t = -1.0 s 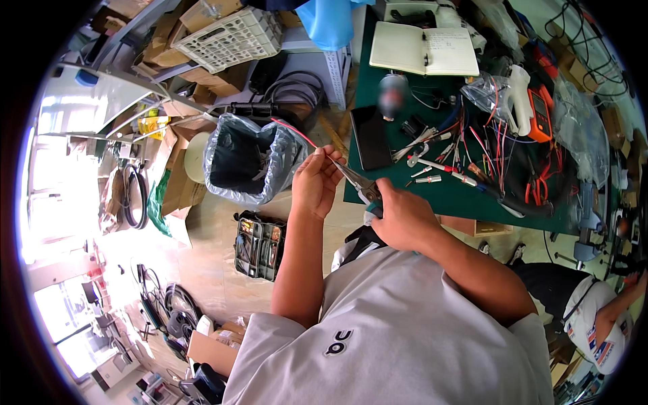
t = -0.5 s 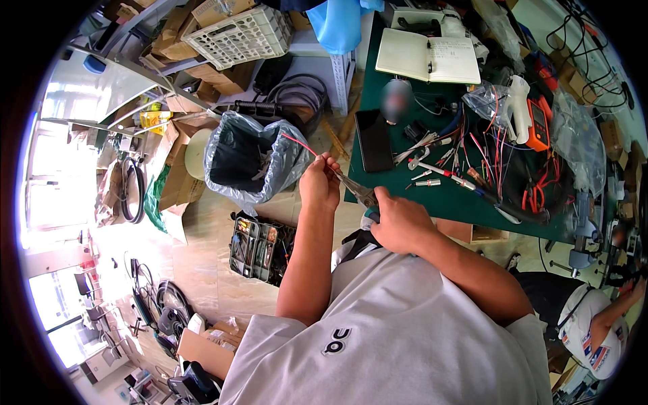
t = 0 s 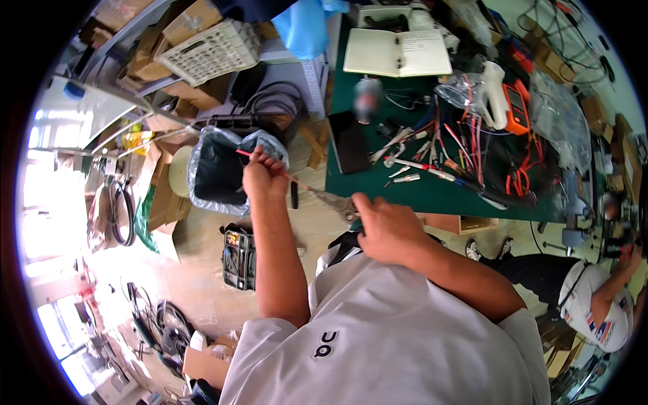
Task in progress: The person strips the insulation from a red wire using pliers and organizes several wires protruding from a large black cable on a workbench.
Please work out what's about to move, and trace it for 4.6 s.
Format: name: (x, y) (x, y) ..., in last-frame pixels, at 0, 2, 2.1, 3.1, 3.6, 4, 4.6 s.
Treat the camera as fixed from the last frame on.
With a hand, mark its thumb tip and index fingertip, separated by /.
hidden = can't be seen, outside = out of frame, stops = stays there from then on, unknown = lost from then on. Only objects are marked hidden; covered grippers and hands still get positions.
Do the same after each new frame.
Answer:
red wire: (263, 162) hidden hidden (355, 245) (373, 238) (363, 228) (299, 277)
teal-handled wire stripper pliers: (345, 208) (426, 234) (417, 240) (343, 324) (362, 325) (360, 325) (312, 310)
left hand: (255, 152)/(259, 147) (446, 236)/(419, 218) (436, 241)/(412, 224) (348, 320)/(336, 327) (365, 324)/(350, 330) (364, 322)/(349, 330) (324, 311)/(302, 302)
right hand: (365, 231)/(365, 206) (499, 224)/(496, 220) (492, 231)/(489, 227) (384, 243)/(387, 243) (381, 238)/(386, 235) (369, 228)/(371, 224) (302, 262)/(302, 262)

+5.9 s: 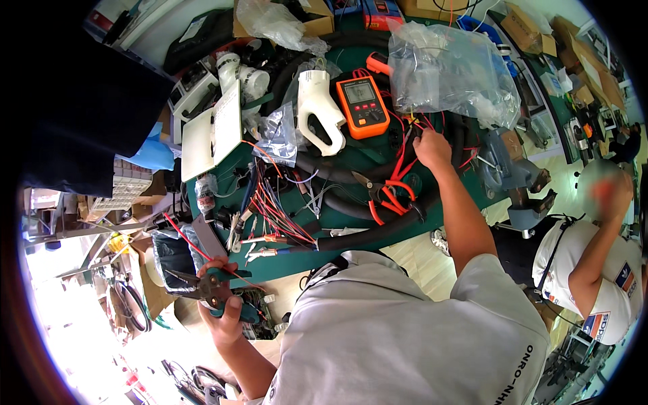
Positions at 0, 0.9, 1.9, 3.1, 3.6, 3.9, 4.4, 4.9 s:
red wire: (202, 253) (217, 239) (224, 237) (238, 221) (242, 221) (254, 216) (305, 179) (273, 198)
teal-handled wire stripper pliers: (214, 289) (223, 279) (231, 276) (248, 264) (252, 263) (263, 258) (302, 235) (260, 255)
yellow and black needle-nose pliers: (415, 124) (437, 155) (453, 159) (440, 174) (468, 194) (462, 191) (465, 188) (449, 222)
left hand: (236, 302)/(215, 260) (249, 295)/(229, 247) (257, 291)/(238, 244) (274, 280)/(256, 229) (278, 283)/(260, 229) (290, 278)/(274, 222) (331, 264)/(320, 200) (287, 282)/(287, 223)
right hand: (417, 135)/(425, 137) (450, 135)/(458, 136) (479, 141)/(482, 150) (465, 151)/(467, 162) (480, 164)/(486, 170) (457, 193)/(471, 193) (458, 193)/(463, 192) (443, 225)/(442, 221)

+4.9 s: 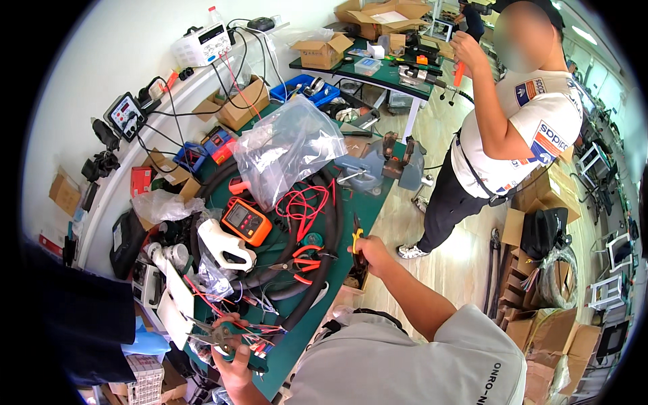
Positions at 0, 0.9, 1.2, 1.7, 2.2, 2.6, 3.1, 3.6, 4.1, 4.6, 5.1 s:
red wire: (216, 310) (216, 326) (220, 330) (227, 332) (230, 333) (233, 336) (238, 333) (223, 287) (218, 296) stops
teal-handled wire stripper pliers: (223, 341) (241, 357) (248, 365) (253, 369) (256, 368) (258, 370) (259, 370) (218, 368) (226, 366) (230, 362) (233, 356)
yellow and black needle-nose pliers: (357, 239) (280, 279) (266, 290) (267, 296) (273, 294) (274, 298) (281, 300) (285, 273) (275, 291) (285, 289) (287, 288)
left hand: (246, 348)/(228, 317) (257, 367)/(232, 340) (261, 373)/(235, 348) (262, 377)/(239, 351) (265, 377)/(243, 351) (270, 380)/(245, 353) (267, 380)/(248, 355) (233, 382)/(224, 343) (245, 378)/(232, 348) (252, 371)/(238, 348) (253, 364)/(242, 347)
right hand: (354, 245)/(354, 243) (304, 297)/(297, 299) (291, 297)/(269, 302) (293, 306)/(269, 306) (306, 301)/(275, 296) (309, 305)/(280, 305) (317, 302)/(297, 308) (307, 298)/(297, 300) (297, 313)/(288, 315) (304, 312)/(294, 314) (306, 312)/(297, 313)

